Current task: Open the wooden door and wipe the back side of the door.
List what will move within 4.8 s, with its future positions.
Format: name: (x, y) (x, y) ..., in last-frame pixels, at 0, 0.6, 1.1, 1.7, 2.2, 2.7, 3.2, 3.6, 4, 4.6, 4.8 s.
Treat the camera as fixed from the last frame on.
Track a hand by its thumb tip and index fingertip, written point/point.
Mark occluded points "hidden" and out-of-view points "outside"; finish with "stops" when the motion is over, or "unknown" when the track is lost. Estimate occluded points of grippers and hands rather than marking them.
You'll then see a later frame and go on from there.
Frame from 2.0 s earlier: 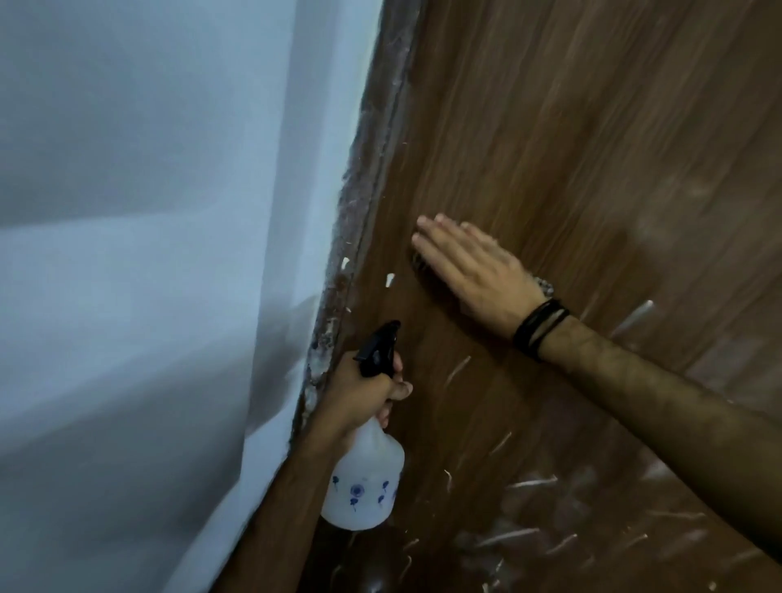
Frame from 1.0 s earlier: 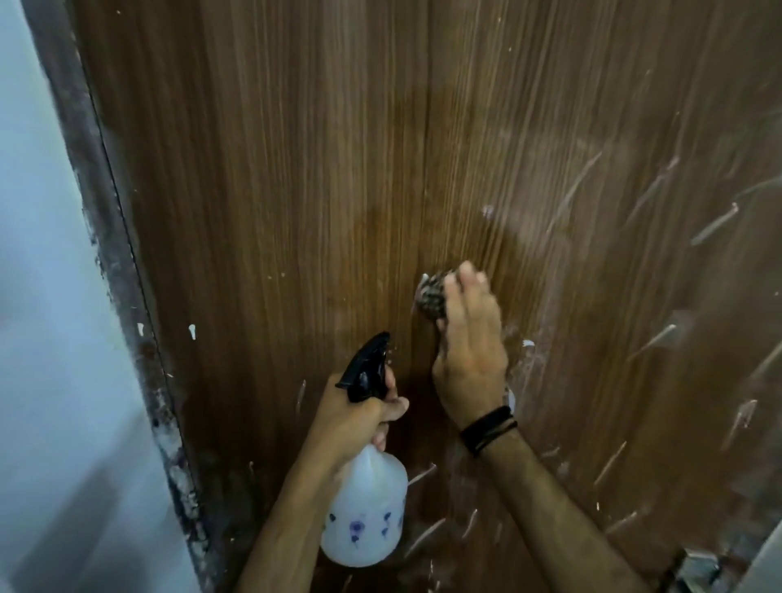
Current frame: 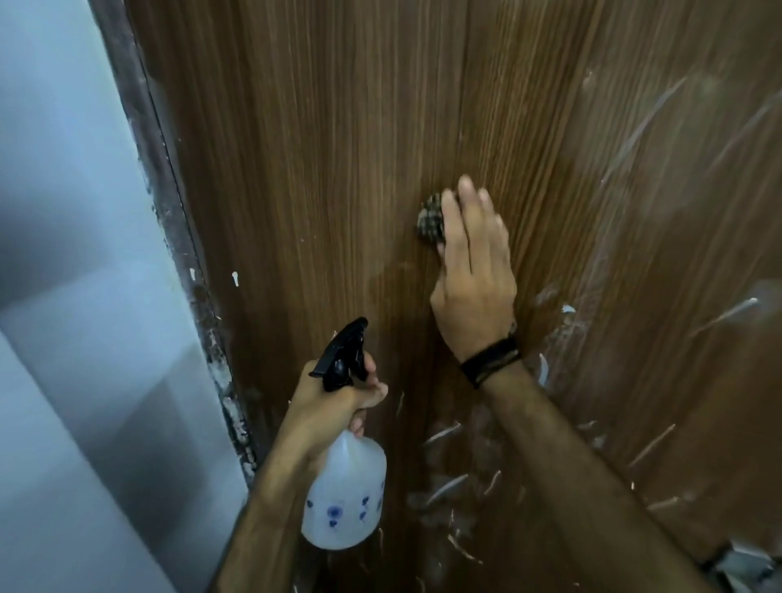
white spray bottle with black trigger: (346, 465) (344, 468) (456, 499) (474, 496) (468, 488) (453, 494) (456, 503) (587, 507) (667, 513) (639, 470) (624, 434)
black and white checkered cloth: (434, 220) (396, 311) (613, 360) (542, 367) (549, 273) (559, 264) (558, 351) outside outside (741, 298) (736, 201)
left hand: (382, 390)/(378, 373) (390, 404)/(386, 388) (509, 449)/(505, 433) (519, 440)/(514, 423) (504, 426)/(499, 409) (495, 431)/(490, 413) (511, 444)/(509, 428) (664, 459)/(665, 438) (716, 448)/(719, 430) (690, 401)/(695, 378) (679, 365)/(685, 342)
right hand: (462, 249)/(459, 198) (392, 337)/(413, 298) (614, 381)/(650, 349) (556, 384)/(562, 354) (564, 296)/(587, 257) (570, 288)/(600, 249) (577, 377)/(587, 334) outside outside (746, 321)/outside (753, 231)/outside

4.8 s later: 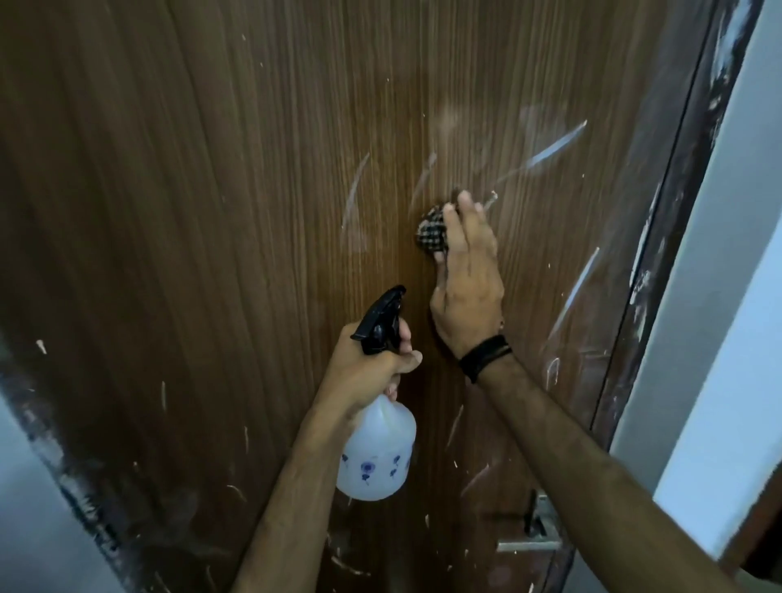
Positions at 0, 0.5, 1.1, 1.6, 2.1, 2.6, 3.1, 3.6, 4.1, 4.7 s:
white spray bottle with black trigger: (376, 421) (320, 363) (276, 345) (345, 343) (442, 321) (437, 294) (429, 306) (428, 347) (489, 414) (484, 401)
black and white checkered cloth: (434, 231) (414, 125) (335, 117) (428, 238) (522, 234) (584, 77) (551, 108) (464, 320) (584, 329) (563, 272)
left hand: (414, 358)/(411, 340) (363, 297)/(358, 278) (321, 276)/(315, 254) (398, 279)/(395, 257) (504, 271)/(506, 249) (494, 233)/(496, 211) (482, 243)/(484, 221) (488, 292)/(490, 274) (547, 376)/(554, 359) (532, 353)/(534, 336)
right hand: (452, 251)/(457, 210) (433, 154)/(443, 92) (363, 147)/(353, 79) (440, 261)/(452, 217) (506, 250)/(552, 217) (588, 99)/(627, 45) (551, 140)/(588, 80) (457, 333)/(488, 289) (582, 344)/(617, 318) (572, 291)/(592, 257)

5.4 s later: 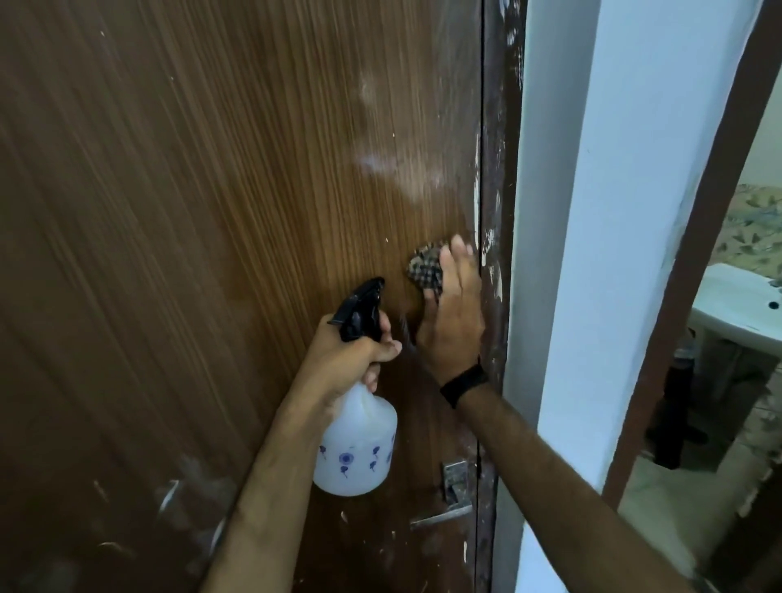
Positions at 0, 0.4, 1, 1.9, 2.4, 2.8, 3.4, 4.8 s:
white spray bottle with black trigger: (357, 415) (362, 415) (327, 312) (254, 189) (337, 145) (297, 58) outside outside
black and white checkered cloth: (428, 268) (440, 283) (382, 260) outside (397, 23) outside outside outside
left hand: (394, 348)/(391, 331) (402, 351)/(401, 332) (382, 237)/(382, 215) (316, 89)/(311, 54) (399, 43)/(401, 1) outside outside outside
right hand: (436, 287)/(450, 251) (443, 298)/(461, 261) (391, 272)/(391, 218) outside (408, 89)/outside outside outside outside

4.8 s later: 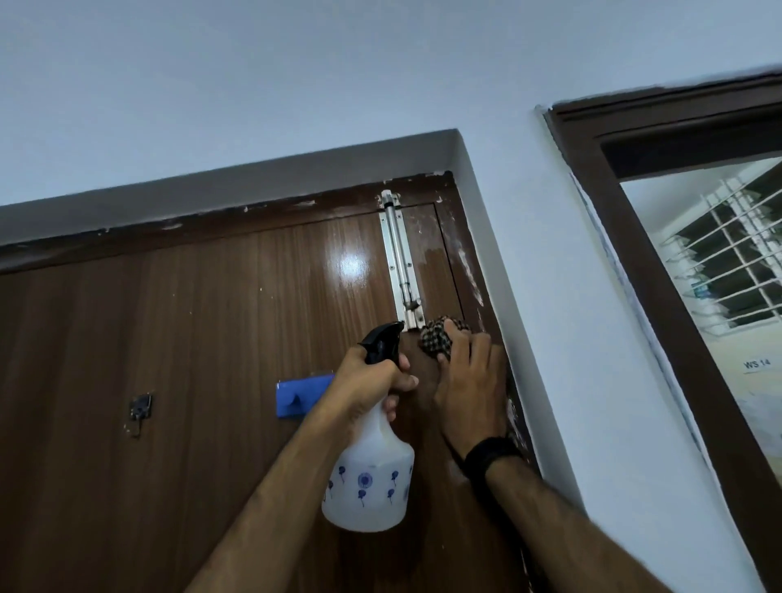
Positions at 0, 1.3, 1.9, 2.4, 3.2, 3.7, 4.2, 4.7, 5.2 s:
white spray bottle with black trigger: (371, 451) outside hidden hidden outside hidden hidden hidden hidden
black and white checkered cloth: (440, 337) outside outside outside outside outside outside outside outside
left hand: (410, 383)/(407, 365) outside outside outside outside outside outside outside outside
right hand: (449, 358)/(454, 325) outside outside outside outside outside outside outside outside

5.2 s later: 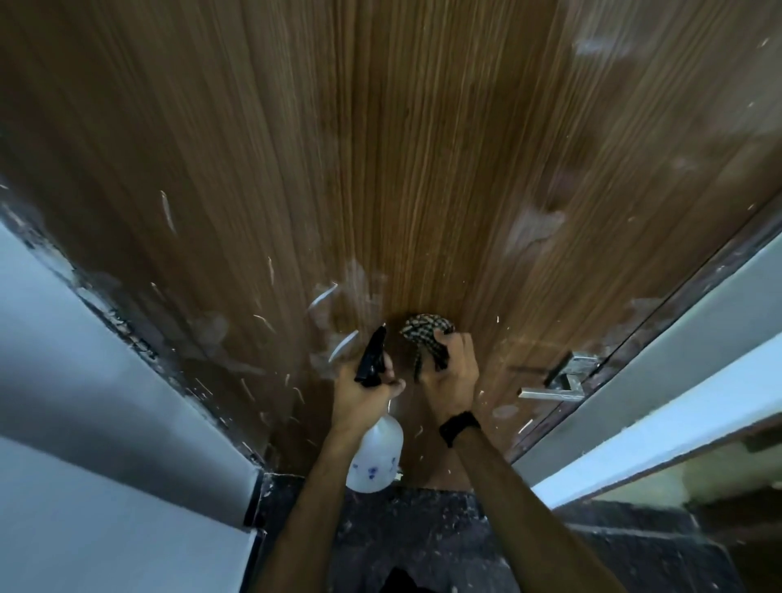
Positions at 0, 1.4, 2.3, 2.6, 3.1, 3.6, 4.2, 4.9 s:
white spray bottle with black trigger: (375, 430) (349, 430) (338, 433) (348, 440) (354, 443) (318, 448) (289, 454) (282, 450)
black and white checkered cloth: (426, 334) (372, 281) (369, 326) (405, 280) (380, 303) (339, 289) (332, 275) (314, 331)
left hand: (400, 383)/(393, 372) (366, 380)/(358, 370) (359, 383)/(350, 372) (370, 393)/(363, 381) (367, 401)/(362, 390) (332, 401)/(325, 391) (313, 408)/(307, 397) (312, 402)/(303, 387)
right hand: (434, 351)/(438, 336) (375, 295)/(387, 286) (380, 340)/(380, 325) (403, 291)/(420, 286) (381, 317)/(392, 307) (342, 303)/(352, 295) (333, 287)/(348, 282) (324, 346)/(321, 327)

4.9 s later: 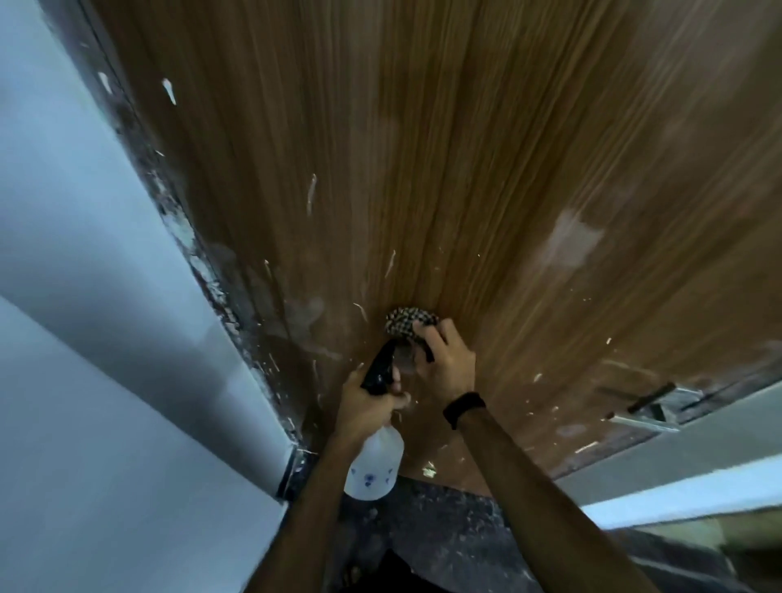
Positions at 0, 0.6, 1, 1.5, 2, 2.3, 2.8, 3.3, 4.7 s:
white spray bottle with black trigger: (375, 440) (354, 436) (334, 405) (305, 409) (307, 406) (303, 406) (282, 413) (280, 429) (256, 419)
black and white checkered cloth: (412, 326) (400, 320) (424, 246) (403, 217) (383, 275) (350, 294) (312, 275) (297, 254) (286, 310)
left hand: (405, 397)/(398, 381) (380, 392)/(375, 380) (366, 361)/(361, 350) (342, 374)/(339, 356) (340, 367)/(331, 355) (335, 366)/(327, 355) (310, 371)/(302, 358) (298, 388)/(291, 377) (272, 372)/(264, 362)
right hand: (420, 343)/(420, 324) (405, 335)/(409, 320) (420, 257)/(439, 250) (407, 233)/(422, 225) (387, 287)/(395, 276) (357, 313)/(360, 297) (322, 294)/(321, 275) (305, 272)/(308, 257) (304, 330)/(289, 308)

